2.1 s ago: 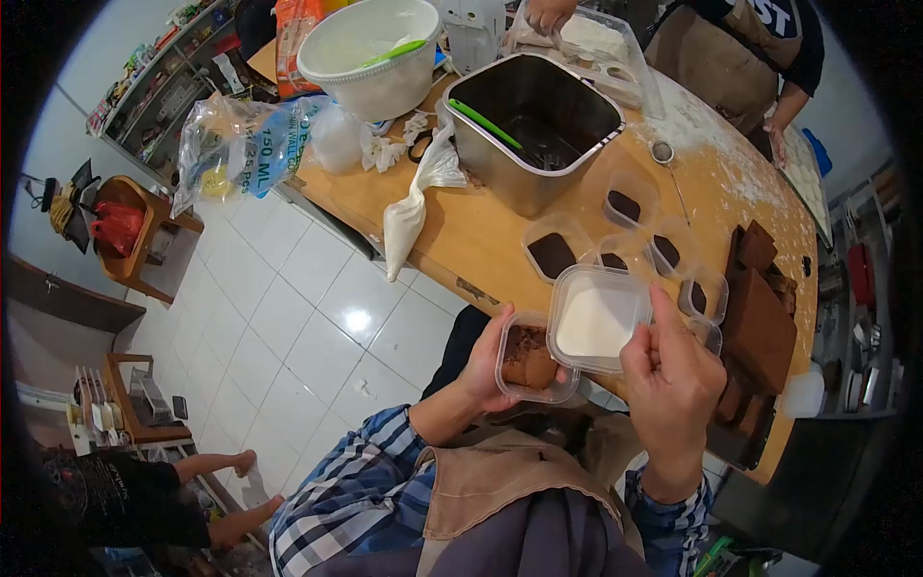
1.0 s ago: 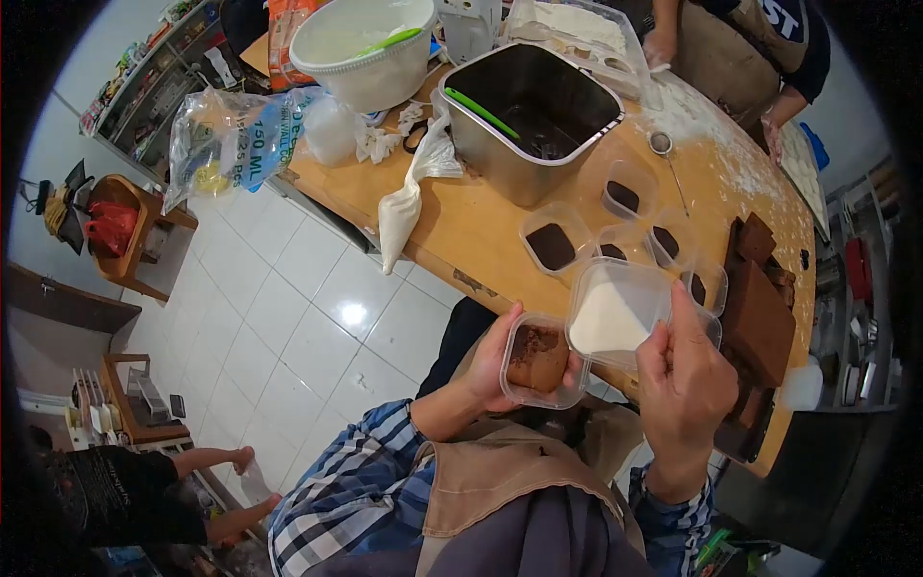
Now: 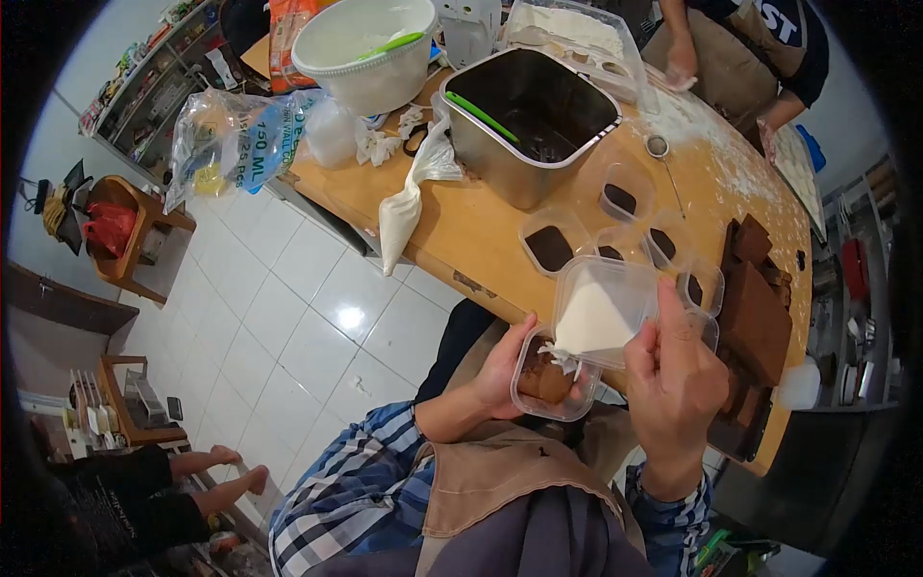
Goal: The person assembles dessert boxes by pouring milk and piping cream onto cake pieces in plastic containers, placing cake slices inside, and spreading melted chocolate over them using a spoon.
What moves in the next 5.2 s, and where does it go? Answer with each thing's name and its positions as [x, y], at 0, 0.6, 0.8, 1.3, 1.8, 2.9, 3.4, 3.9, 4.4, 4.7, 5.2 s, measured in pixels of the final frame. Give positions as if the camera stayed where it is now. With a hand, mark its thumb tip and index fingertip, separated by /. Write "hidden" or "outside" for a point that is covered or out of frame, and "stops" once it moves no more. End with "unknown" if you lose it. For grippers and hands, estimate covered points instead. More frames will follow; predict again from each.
clear plastic dessert box with cake: [551, 376] [533, 374] [525, 356] [533, 369] [525, 356] [528, 352] [529, 354] [533, 373] [508, 363] [498, 365] [498, 345]
clear plastic container of milk: [606, 310] [581, 328] [591, 332] [596, 326] [601, 335] [605, 335] [608, 328] [598, 322] [586, 307] [585, 301] [579, 286]
left hand: [528, 310]/[586, 336] [515, 299]/[570, 308] [500, 295]/[557, 308] [504, 304]/[564, 326] [497, 299]/[558, 323] [498, 295]/[555, 315] [498, 298]/[555, 317] [518, 310]/[565, 326] [507, 318]/[557, 352] [492, 315]/[545, 347] [478, 314]/[526, 331]
right hand: [649, 332]/[665, 278] [637, 342]/[643, 296] [645, 349]/[653, 302] [643, 348]/[665, 295] [649, 355]/[668, 304] [651, 357]/[673, 306] [653, 354]/[675, 301] [650, 336]/[656, 289] [636, 320]/[643, 275] [629, 316]/[641, 275] [620, 301]/[629, 262]

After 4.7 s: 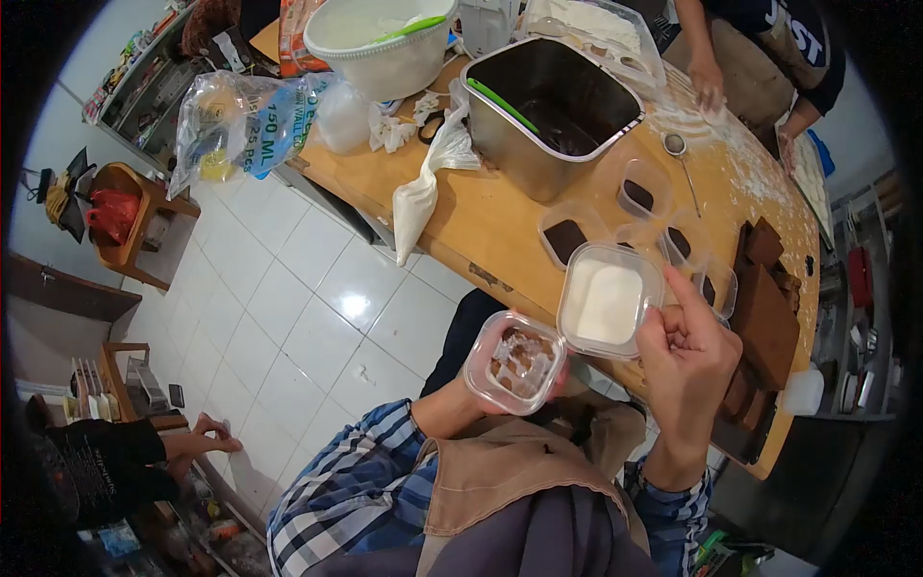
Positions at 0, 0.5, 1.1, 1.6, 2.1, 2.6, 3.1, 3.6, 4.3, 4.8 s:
clear plastic dessert box with cake: [515, 362] [514, 340] [465, 336] [435, 326] [342, 301] [321, 308] [362, 322] [628, 387] [647, 401] [645, 406]
clear plastic container of milk: [610, 300] [603, 284] [508, 249] [490, 223] stops
piping bag of white cream: [420, 193] [420, 193] [420, 193] [420, 193] [422, 189] [410, 181] [671, 318] [764, 453] [727, 438] [723, 436]
left hand: [510, 310]/[564, 345] [494, 309]/[544, 327] [419, 313]/[467, 309] [378, 303]/[430, 283] [297, 304]/[340, 271] [280, 314]/[316, 281] [313, 314]/[361, 282] [601, 333]/[647, 358] [613, 345]/[655, 353] [609, 346]/[655, 358]
right hand: [654, 317]/[667, 276] [645, 301]/[654, 262] [544, 255]/[545, 232] [517, 226]/[530, 208] [436, 184]/[444, 185] [383, 188]/[393, 176] [709, 279]/[726, 227] [815, 470]/[783, 483] [785, 447]/[740, 468] [782, 449]/[727, 471]

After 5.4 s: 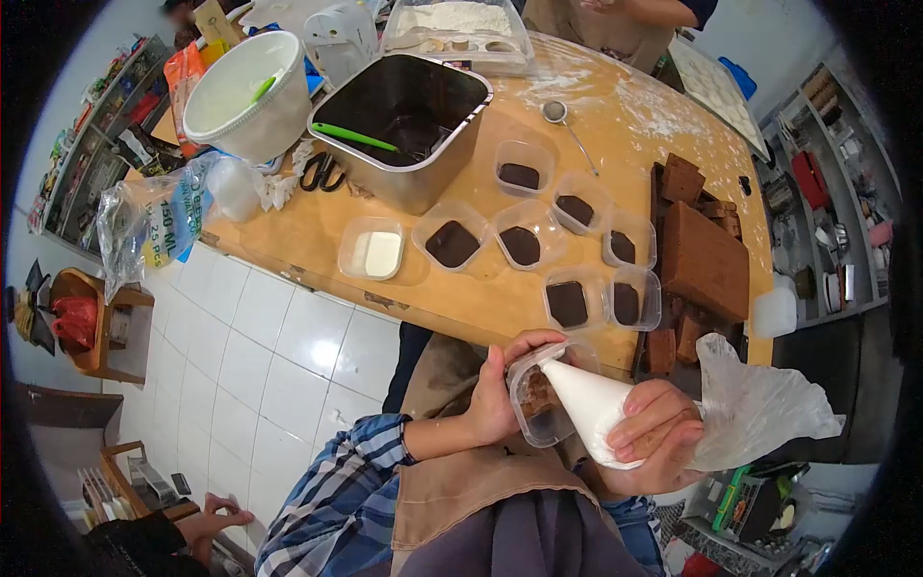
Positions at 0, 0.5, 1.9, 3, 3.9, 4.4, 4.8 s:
piping bag of white cream: [623, 417] [604, 421] [616, 419] [629, 400] [628, 405] [609, 418] [599, 428]
left hand: [486, 342]/[561, 338] [479, 334]/[567, 345] [469, 327]/[566, 341] [477, 322]/[558, 344] [487, 321]/[563, 353] stops
right hand: [708, 437]/[633, 457] [691, 436]/[619, 463] [676, 380]/[665, 381] [672, 380]/[692, 347] [676, 380]/[698, 343] [655, 393]/[685, 349] [651, 408]/[699, 361]

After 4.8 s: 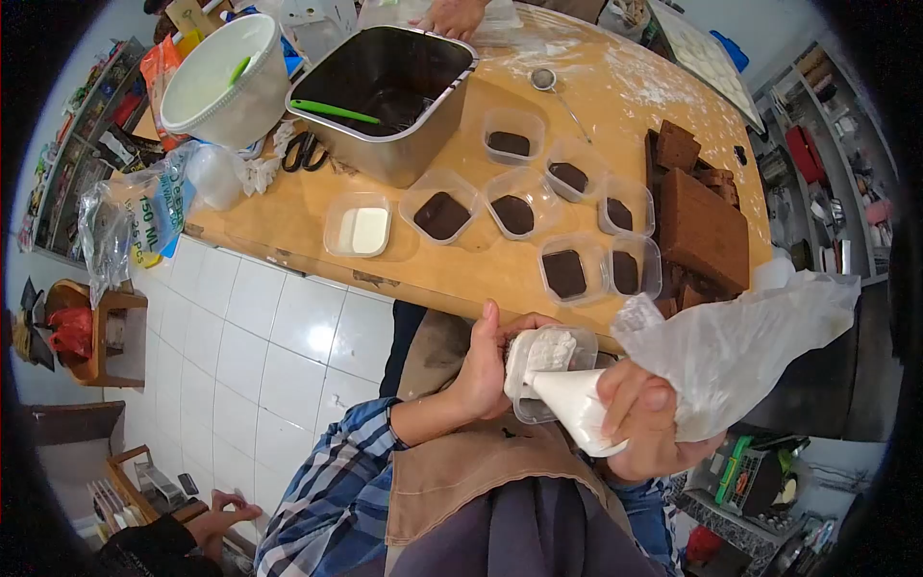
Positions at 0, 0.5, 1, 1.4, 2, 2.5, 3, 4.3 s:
clear plastic dessert box with cake: [548, 369] [545, 366] [546, 345] [561, 314] [593, 338] [594, 341] stops
piping bag of white cream: [609, 407] [628, 397] [674, 360] [705, 300] [685, 322] [674, 329] [673, 318] [693, 330]
left hand: [481, 295]/[562, 326] [475, 292]/[556, 319] [490, 284]/[570, 319] [522, 287]/[584, 304] [569, 292]/[616, 336] [571, 292]/[618, 336] [575, 291]/[620, 347] [559, 287]/[612, 315]
right hand: [664, 383]/[713, 331] [680, 364]/[698, 327] [752, 299]/[732, 336] [768, 249]/[755, 304] [726, 230]/[724, 241] [718, 239]/[714, 241] [724, 233]/[719, 244] [746, 270]/[737, 329]

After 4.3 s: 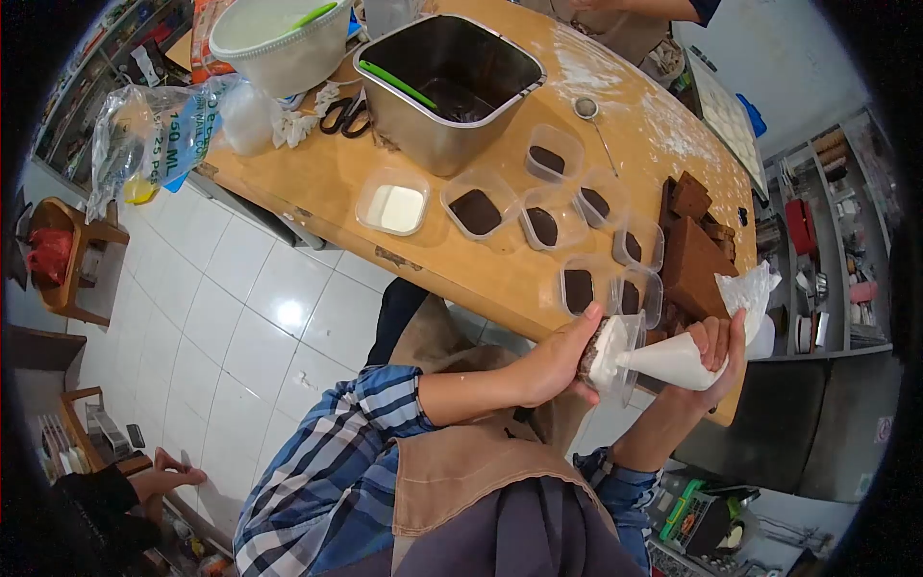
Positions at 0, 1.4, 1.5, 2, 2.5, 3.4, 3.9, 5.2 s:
clear plastic dessert box with cake: [611, 358] [615, 365] [615, 364] [615, 371] [615, 375] stops
piping bag of white cream: [692, 358] [679, 390] [678, 388] [680, 385] [686, 382] [693, 394] [699, 389] [695, 396]
left hand: [593, 299]/[626, 334] [610, 381]/[583, 371] [610, 381]/[580, 372] [608, 382]/[584, 374] [610, 380]/[583, 378] [616, 404]/[580, 355] [616, 408]/[585, 353] [610, 416]/[587, 345]
right hand: [744, 314]/[730, 362] [741, 348]/[723, 395] [740, 346]/[722, 393] [743, 349]/[722, 394] [762, 370]/[733, 397] [764, 383]/[786, 357] [769, 376]/[770, 359] [764, 378]/[762, 357]

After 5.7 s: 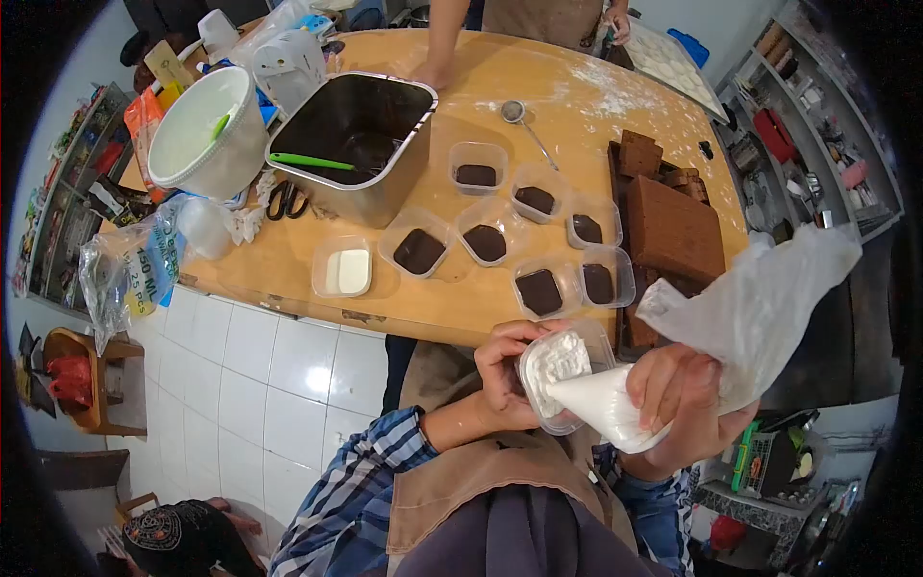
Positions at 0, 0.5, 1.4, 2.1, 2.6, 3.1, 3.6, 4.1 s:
clear plastic dessert box with cake: [567, 375] [565, 374] [432, 371] [225, 405] [235, 386] [247, 363] [249, 361] [303, 368]
piping bag of white cream: [633, 402] [651, 394] [643, 249] [269, 276] [288, 257] [285, 257] [269, 260] [268, 257]
left hand: [582, 415]/[526, 351] [587, 406]/[526, 348] [468, 413]/[402, 342] [233, 420]/[215, 397] [245, 402]/[224, 380] [261, 377]/[232, 363] [271, 372]/[232, 363] [341, 389]/[282, 346]
right hand: [703, 346]/[713, 305] [725, 339]/[734, 306] [726, 173]/[701, 230] [239, 262]/[243, 215] [264, 238]/[281, 201] [274, 235]/[276, 208] [244, 248]/[246, 220] [349, 259]/[352, 200]

